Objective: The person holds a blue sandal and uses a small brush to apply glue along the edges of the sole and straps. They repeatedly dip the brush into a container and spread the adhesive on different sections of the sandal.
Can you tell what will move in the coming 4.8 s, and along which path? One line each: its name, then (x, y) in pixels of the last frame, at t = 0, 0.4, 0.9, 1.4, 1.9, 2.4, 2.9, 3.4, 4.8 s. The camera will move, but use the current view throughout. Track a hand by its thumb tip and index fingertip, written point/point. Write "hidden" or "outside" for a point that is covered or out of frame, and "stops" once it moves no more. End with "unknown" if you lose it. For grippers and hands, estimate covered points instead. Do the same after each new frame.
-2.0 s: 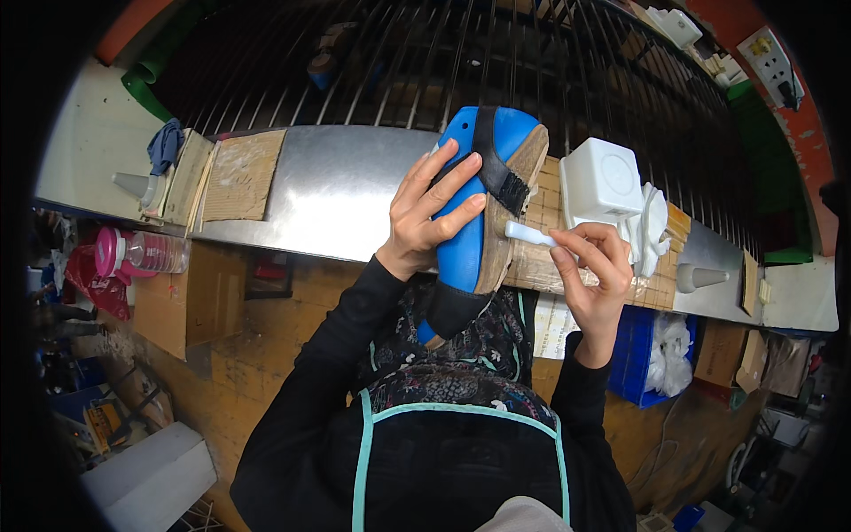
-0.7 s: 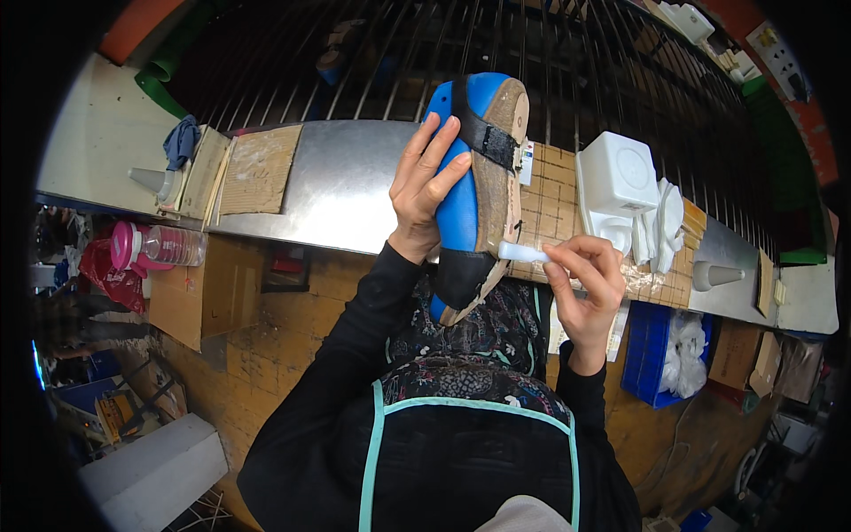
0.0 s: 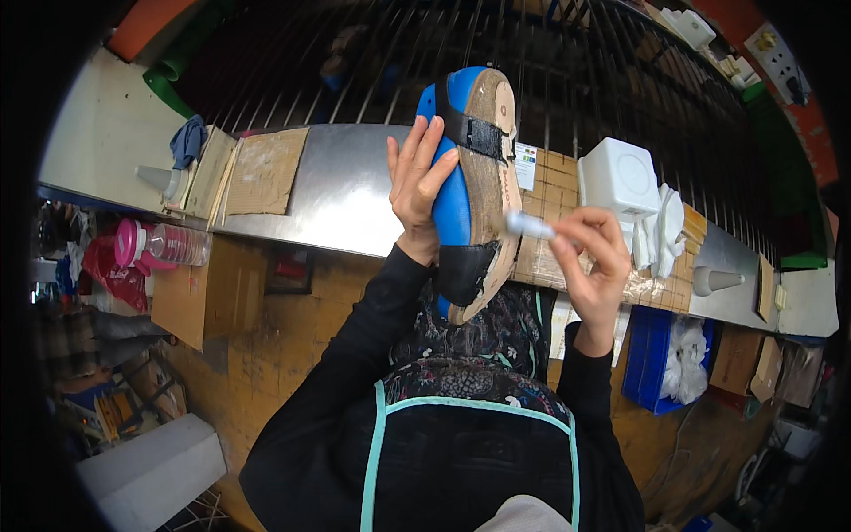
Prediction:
black-strapped sandal on blue last: (476, 190) (468, 189) (459, 188) (458, 185) (464, 182) (465, 176) (470, 169) (466, 165) (496, 154)
small white glue brush: (547, 231) (541, 210) (514, 254) (525, 234) (527, 248) (525, 255) (537, 223) (526, 249) (552, 205)
left hand: (479, 176)/(458, 160) (481, 176)/(441, 150) (467, 173)/(432, 149) (467, 175)/(438, 149) (468, 170)/(445, 139) (463, 158)/(441, 127) (468, 155)/(444, 118) (462, 153)/(442, 116) (482, 150)/(481, 117)
right hand: (548, 237)/(551, 218) (548, 226)/(549, 213) (523, 265)/(524, 249) (530, 247)/(535, 228) (531, 260)/(535, 240) (528, 267)/(535, 249) (541, 237)/(543, 220) (531, 260)/(532, 244) (548, 214)/(554, 194)

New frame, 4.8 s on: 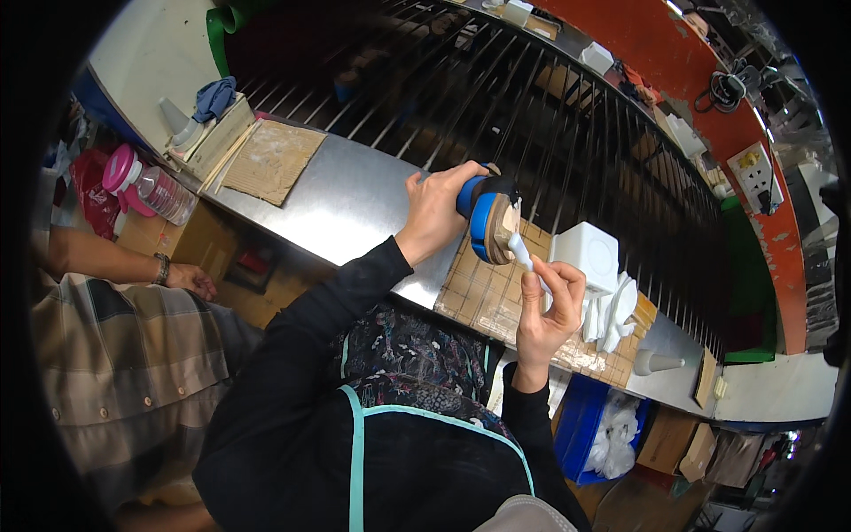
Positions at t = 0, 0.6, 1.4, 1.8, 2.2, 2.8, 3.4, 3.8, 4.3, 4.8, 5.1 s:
black-strapped sandal on blue last: (489, 213) (500, 219) (499, 243) (494, 249) (486, 266) (476, 289) (473, 304) stops
small white glue brush: (529, 266) (550, 237) (555, 247) (549, 252) (542, 263) (538, 270) (536, 286) (539, 266) (542, 267) (533, 286) (529, 296)
left hand: (478, 206)/(488, 178) (463, 246)/(499, 193) (459, 289)/(491, 264) (453, 303)/(486, 283) (443, 314)/(481, 294) (435, 335)/(476, 316) (434, 345)/(472, 326) (432, 342)/(471, 321) (431, 345)/(470, 319) (428, 341)/(467, 324) (427, 345)/(467, 328)
right hand: (523, 273)/(533, 257) (547, 247)/(554, 231) (548, 253)/(556, 240) (543, 257)/(550, 245) (537, 267)/(544, 255) (534, 273)/(538, 260) (533, 289)/(536, 277) (537, 271)/(540, 259) (540, 275)/(543, 261) (529, 290)/(532, 276) (524, 298)/(525, 285)

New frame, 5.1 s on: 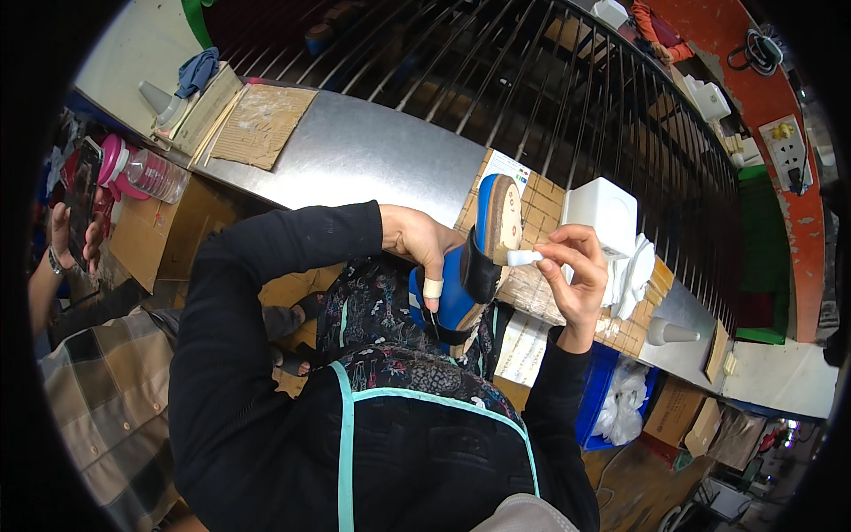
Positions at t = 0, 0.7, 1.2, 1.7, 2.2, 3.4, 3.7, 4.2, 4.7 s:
black-strapped sandal on blue last: (475, 265) (449, 262) (410, 201) (403, 203) (429, 197) (487, 246) (486, 246) (486, 253) (486, 256)
small white glue brush: (540, 258) (518, 297) (594, 291) (594, 292) (593, 304) (539, 236) (549, 224) (550, 234) (551, 244)
left hand: (429, 310)/(473, 290) (423, 263)/(460, 252) (347, 151)/(471, 173) (366, 158)/(444, 175) (379, 136)/(463, 169) (482, 226)/(488, 225) (481, 230)/(489, 224) (485, 223)/(493, 234) (494, 214)/(498, 238)
right hand: (534, 260)/(536, 246) (533, 296)/(540, 285) (597, 304)/(600, 303) (599, 301)/(602, 300) (600, 310)/(591, 314) (540, 250)/(550, 237) (549, 238)/(559, 225) (551, 244)/(559, 231) (553, 255)/(562, 242)

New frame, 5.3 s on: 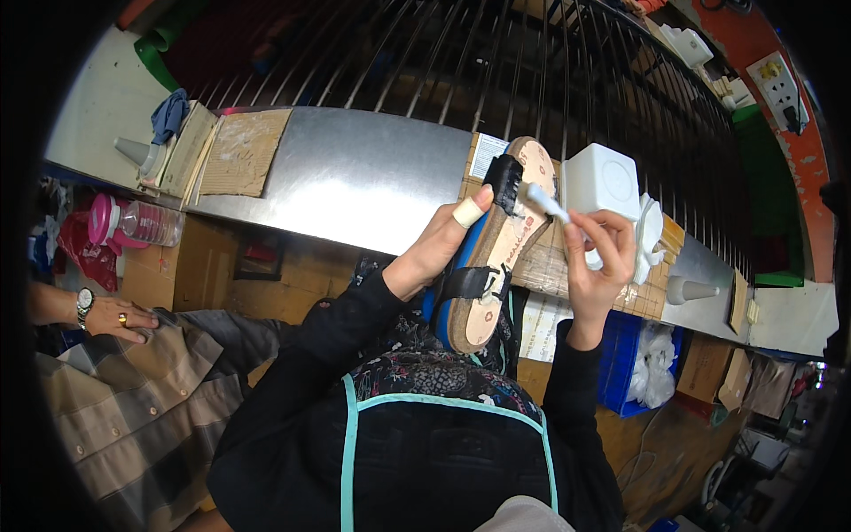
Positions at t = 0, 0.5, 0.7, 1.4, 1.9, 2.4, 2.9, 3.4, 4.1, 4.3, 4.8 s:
black-strapped sandal on blue last: (489, 245) (479, 223) (478, 220) (478, 220) (478, 219) (481, 212) (478, 209) (477, 207) (480, 217) (469, 213) (464, 211)
small white glue brush: (561, 214) (527, 246) (523, 238) (537, 215) (534, 226) (529, 238) (526, 245) (526, 248) (538, 220) (523, 257) (511, 269)
left hand: (482, 186)/(507, 209) (460, 164)/(495, 180) (460, 163)/(493, 184) (471, 175)/(484, 197) (466, 170)/(485, 191) (468, 161)/(487, 179) (472, 158)/(487, 183) (473, 159)/(485, 185) (461, 166)/(493, 171) (454, 168)/(475, 178) (455, 182)/(457, 179)
right hand: (560, 232)/(567, 217) (533, 255)/(536, 241) (528, 249)/(532, 235) (536, 229)/(548, 215) (532, 237)/(542, 221) (530, 249)/(538, 235) (531, 257)/(536, 241) (531, 259)/(535, 244) (542, 236)/(544, 226) (531, 267)/(530, 257) (515, 281)/(521, 270)

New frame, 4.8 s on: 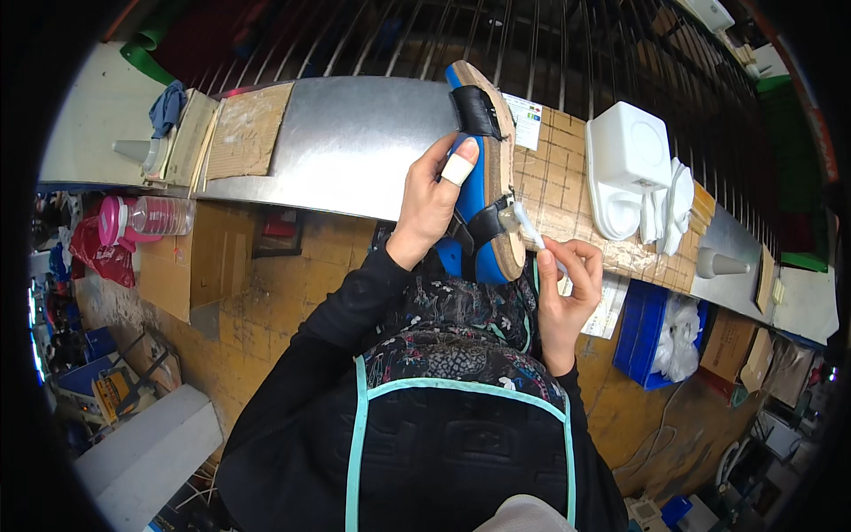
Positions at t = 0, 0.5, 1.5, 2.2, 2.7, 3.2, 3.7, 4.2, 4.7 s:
black-strapped sandal on blue last: (483, 176) (495, 180) (502, 175) (493, 185) (490, 177) (493, 175) (495, 170) (495, 166) (503, 174)
small white glue brush: (536, 238) (553, 229) (557, 243) (559, 261) (551, 253) (557, 243) (563, 233) (567, 243) (574, 238)
left hand: (471, 145)/(473, 141) (494, 155)/(486, 141) (500, 139)/(500, 135) (482, 138)/(495, 150) (492, 147)/(483, 135) (493, 143)/(484, 131) (496, 138)/(486, 123) (494, 120)/(497, 125) (508, 111)/(522, 130)
right hand: (540, 251)/(546, 239) (554, 237)/(560, 222) (561, 245)/(565, 231) (565, 271)/(564, 259) (561, 266)/(564, 254) (559, 255)/(567, 241) (567, 247)/(574, 233) (567, 252)/(573, 235) (572, 246)/(579, 231)

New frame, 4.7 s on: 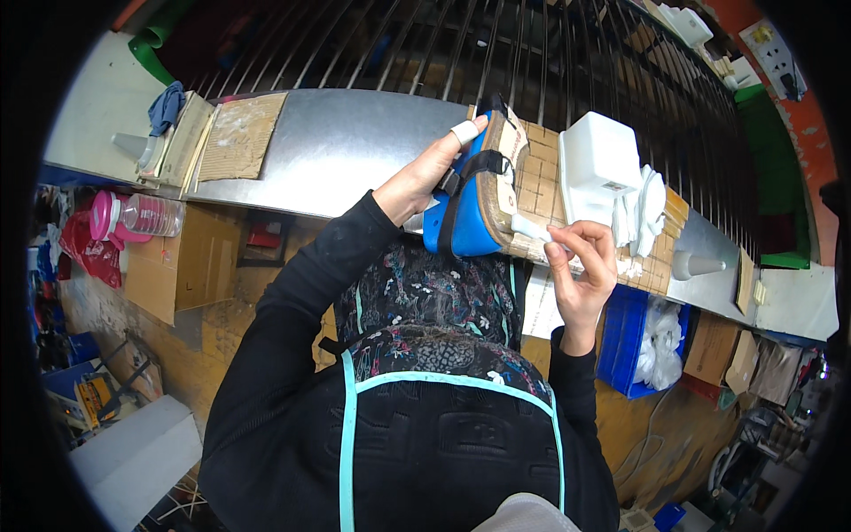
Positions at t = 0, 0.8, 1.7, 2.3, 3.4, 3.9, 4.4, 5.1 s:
black-strapped sandal on blue last: (479, 180) (478, 234) (479, 295) (482, 298) (445, 161) (457, 170) (461, 177) (463, 182)
small white glue brush: (545, 235) (517, 216) (492, 244) (498, 252) (494, 213) (508, 214) (519, 215) (512, 236)
left hand: (483, 119)/(498, 140) (481, 201)/(512, 236) (470, 252)/(512, 279) (461, 255)/(495, 275) (403, 118)/(453, 121) (426, 131)/(467, 144) (455, 150)/(462, 155) (458, 158)/(461, 156)
right hand: (544, 243)/(550, 228) (520, 221)/(518, 203) (500, 247)/(496, 232) (507, 253)/(502, 238) (501, 229)/(501, 215) (515, 224)/(522, 209) (518, 226)/(528, 212) (517, 247)/(522, 232)

